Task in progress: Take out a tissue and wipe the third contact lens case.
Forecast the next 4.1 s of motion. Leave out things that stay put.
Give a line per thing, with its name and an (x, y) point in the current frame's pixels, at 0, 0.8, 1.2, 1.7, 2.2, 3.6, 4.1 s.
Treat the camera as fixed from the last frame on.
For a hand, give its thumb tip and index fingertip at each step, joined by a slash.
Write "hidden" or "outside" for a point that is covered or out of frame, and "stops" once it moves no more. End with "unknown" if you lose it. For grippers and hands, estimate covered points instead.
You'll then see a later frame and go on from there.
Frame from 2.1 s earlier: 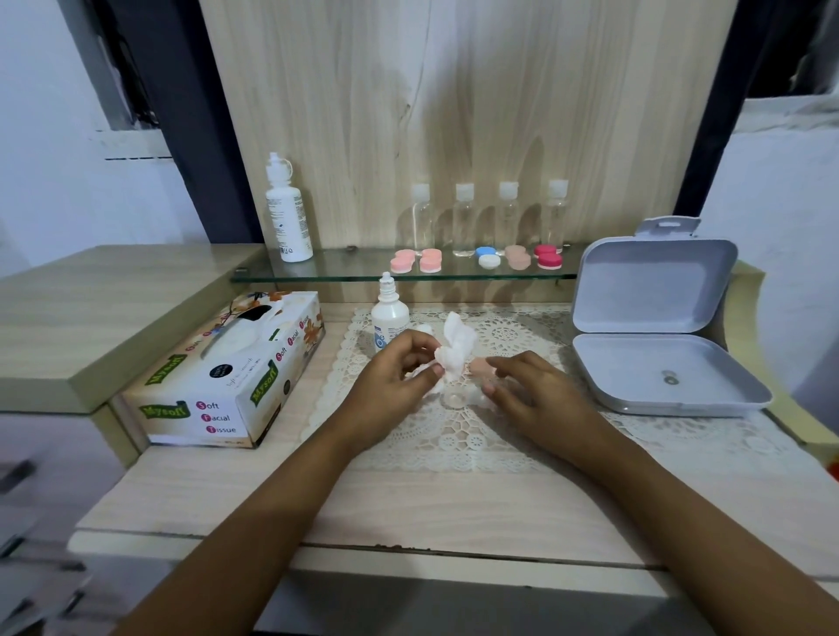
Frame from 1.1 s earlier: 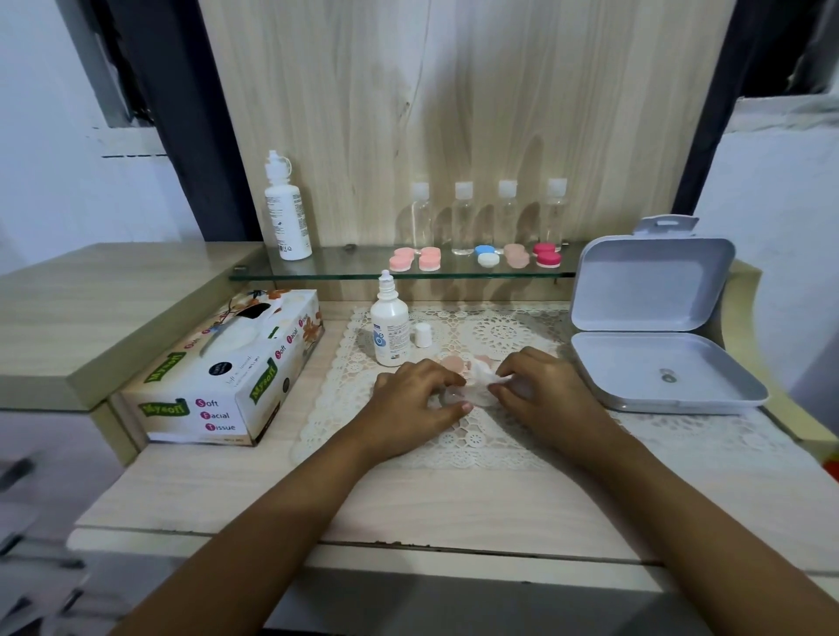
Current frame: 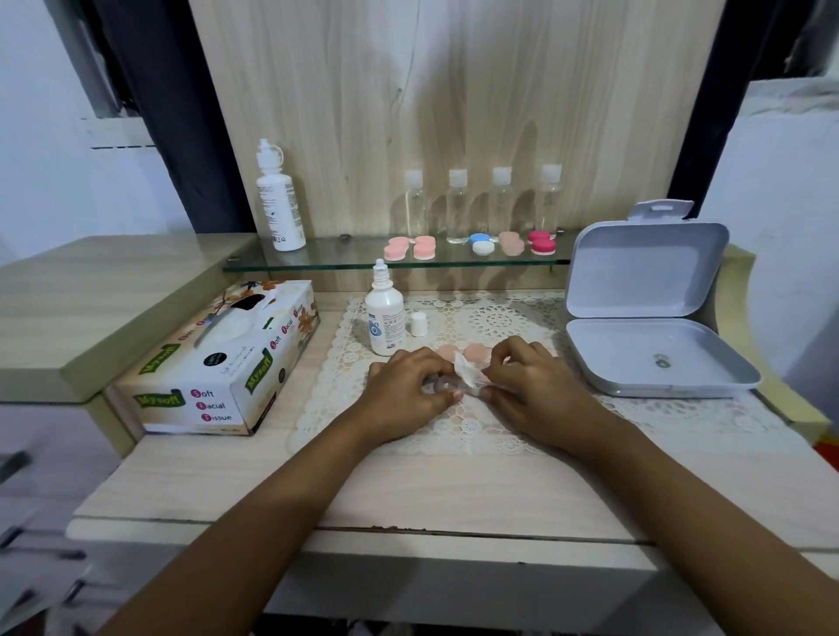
white tissue: (471, 374) (471, 372) (487, 352) (468, 381) (466, 380) (488, 358) (471, 346)
clear contact lens case base: (446, 384) (446, 384) (461, 385) (445, 385) (444, 384) (461, 367) (457, 365)
left hand: (464, 388)/(463, 371) (465, 386)/(465, 372) (464, 385)/(463, 366) (464, 385)/(460, 363) (464, 387)/(461, 364) (463, 384)/(460, 348) (461, 382)/(457, 350)
right hand: (482, 391)/(490, 393) (485, 392)/(496, 392) (505, 361)/(496, 351) (486, 396)/(480, 393) (478, 394)/(473, 387) (488, 349)/(482, 346) (492, 365)/(477, 354)

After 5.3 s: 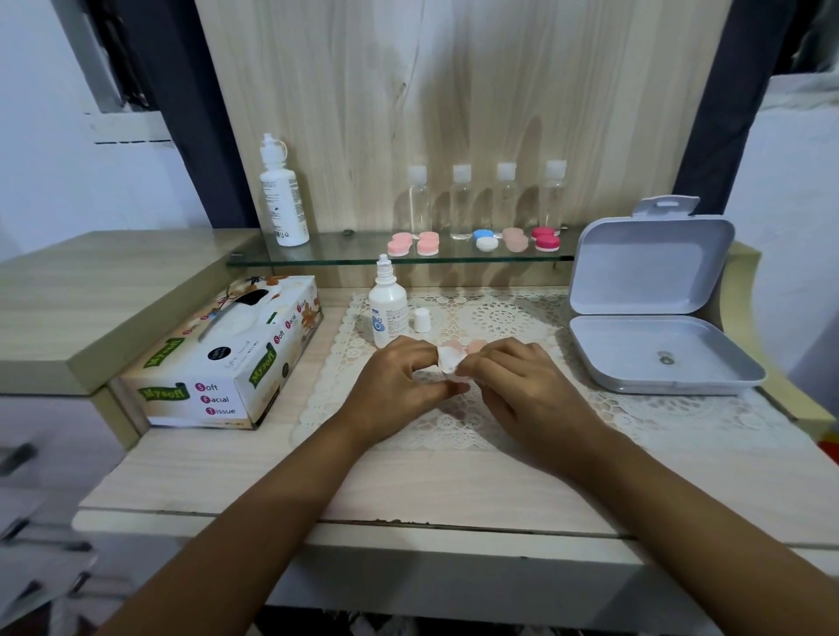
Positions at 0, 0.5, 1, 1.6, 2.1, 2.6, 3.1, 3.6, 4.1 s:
white tissue: (451, 358) (447, 359) (456, 359) (475, 347) (481, 336) (508, 372) (501, 371) (508, 359) (517, 363)
left hand: (467, 385)/(463, 361) (468, 385)/(468, 363) (462, 380)/(461, 346) (461, 377)/(458, 341) (462, 374)/(460, 338) (462, 381)/(465, 344) (451, 373)/(452, 346) (450, 377)/(443, 341) (460, 385)/(442, 356)
right hand: (482, 373)/(460, 369) (482, 378)/(468, 356) (494, 384)/(481, 362) (502, 369)/(488, 339) (508, 364)/(488, 330) (486, 364)/(480, 350) (491, 380)/(481, 356) (512, 363)/(500, 346) (514, 365)/(505, 350)

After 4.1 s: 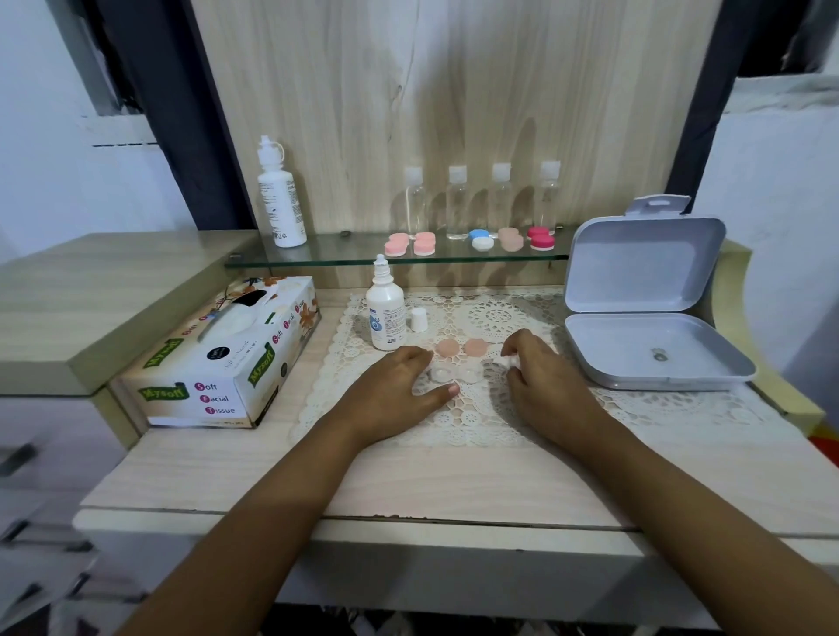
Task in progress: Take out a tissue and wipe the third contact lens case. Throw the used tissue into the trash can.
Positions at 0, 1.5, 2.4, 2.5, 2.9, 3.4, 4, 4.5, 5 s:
white tissue: (513, 361) (231, 413) outside outside outside outside outside outside hidden
left hand: (458, 383)/(439, 355) (118, 512)/(124, 436) outside outside outside outside outside (25, 408)/(7, 338) (363, 320)/(352, 265)
right hand: (510, 362)/(501, 348) (183, 442)/(190, 397) outside outside outside outside outside (47, 395)/(63, 323) (400, 321)/(401, 270)

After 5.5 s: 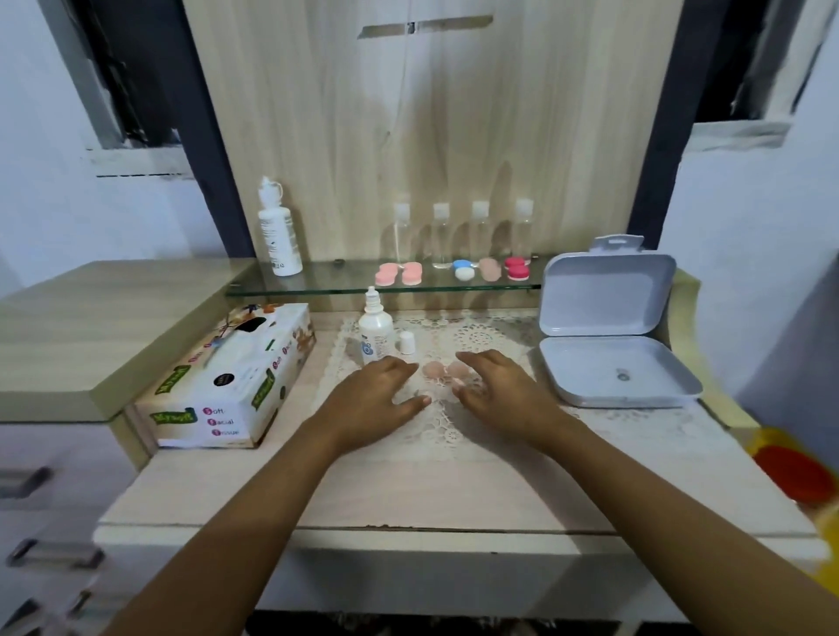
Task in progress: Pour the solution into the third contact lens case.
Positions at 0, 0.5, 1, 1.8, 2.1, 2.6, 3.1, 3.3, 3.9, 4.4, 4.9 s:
small white solution bottle: (376, 332) (376, 332) (377, 326) (390, 367) (390, 366) (391, 368) (392, 368) (393, 367) (410, 362) (424, 363) (425, 365)
left hand: (430, 395)/(419, 362) (421, 381)/(410, 379) (403, 337)/(369, 311) (380, 385)/(387, 344) (373, 386)/(386, 347) (374, 377)/(392, 347) (375, 381)/(389, 347) (375, 382)/(390, 347) (384, 367)/(405, 339) (399, 359)/(424, 341) (400, 359)/(425, 340)
right hand: (454, 383)/(454, 348) (452, 393)/(455, 382) (453, 392)/(457, 388) (455, 390)/(457, 390) (454, 390)/(456, 390) (453, 390)/(456, 388) (454, 389)/(456, 388) (454, 388)/(456, 388) (450, 389)/(453, 382) stops

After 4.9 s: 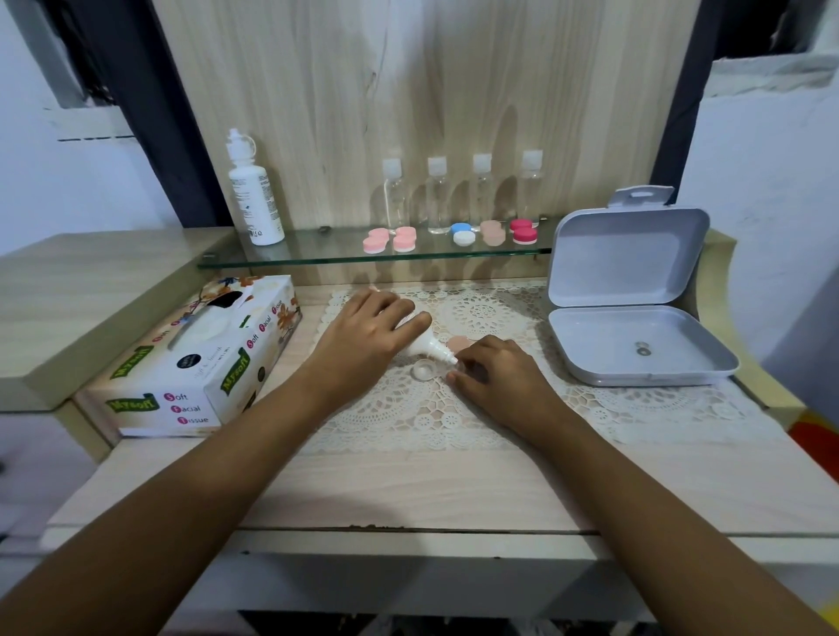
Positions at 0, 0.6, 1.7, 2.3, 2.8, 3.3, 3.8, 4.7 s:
peach lens case cap: (429, 346) (429, 346) (429, 346) (430, 341) (424, 365) stops
small white solution bottle: (419, 341) (397, 312) (354, 307) stops
left hand: (391, 336)/(420, 313) (404, 335)/(393, 288) (431, 319)/(436, 310) (435, 342)/(436, 338) (429, 374)/(438, 356) (440, 372)/(440, 341) (431, 372)/(438, 345) (434, 370)/(430, 356)

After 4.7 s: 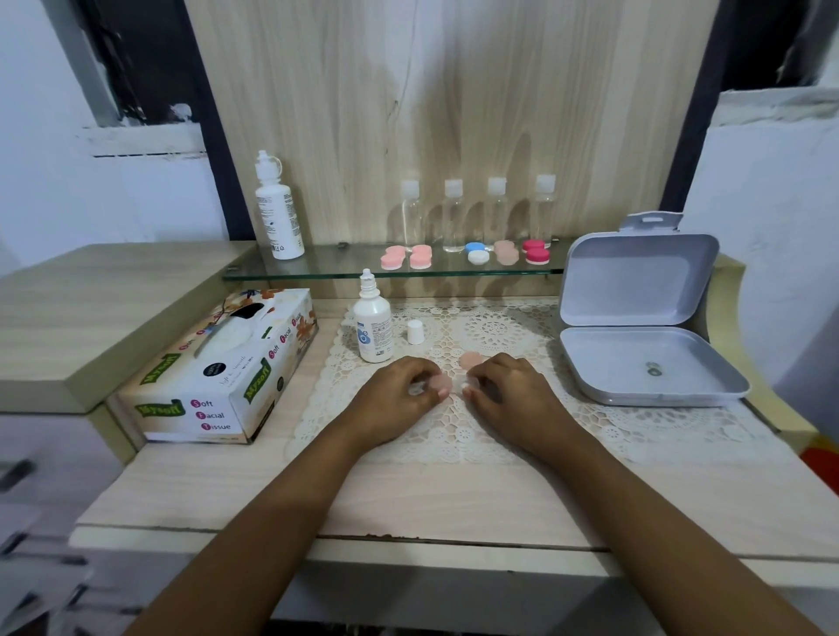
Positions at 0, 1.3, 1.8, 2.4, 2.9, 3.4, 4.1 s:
peach lens case cap: (471, 361) (468, 365) (467, 379) stops
right hand: (464, 385)/(466, 377) (471, 360)/(466, 357) (467, 379)/(459, 364) (462, 389)/(451, 368) (451, 393)/(459, 372) (449, 387)/(460, 367) (456, 388)/(463, 376)

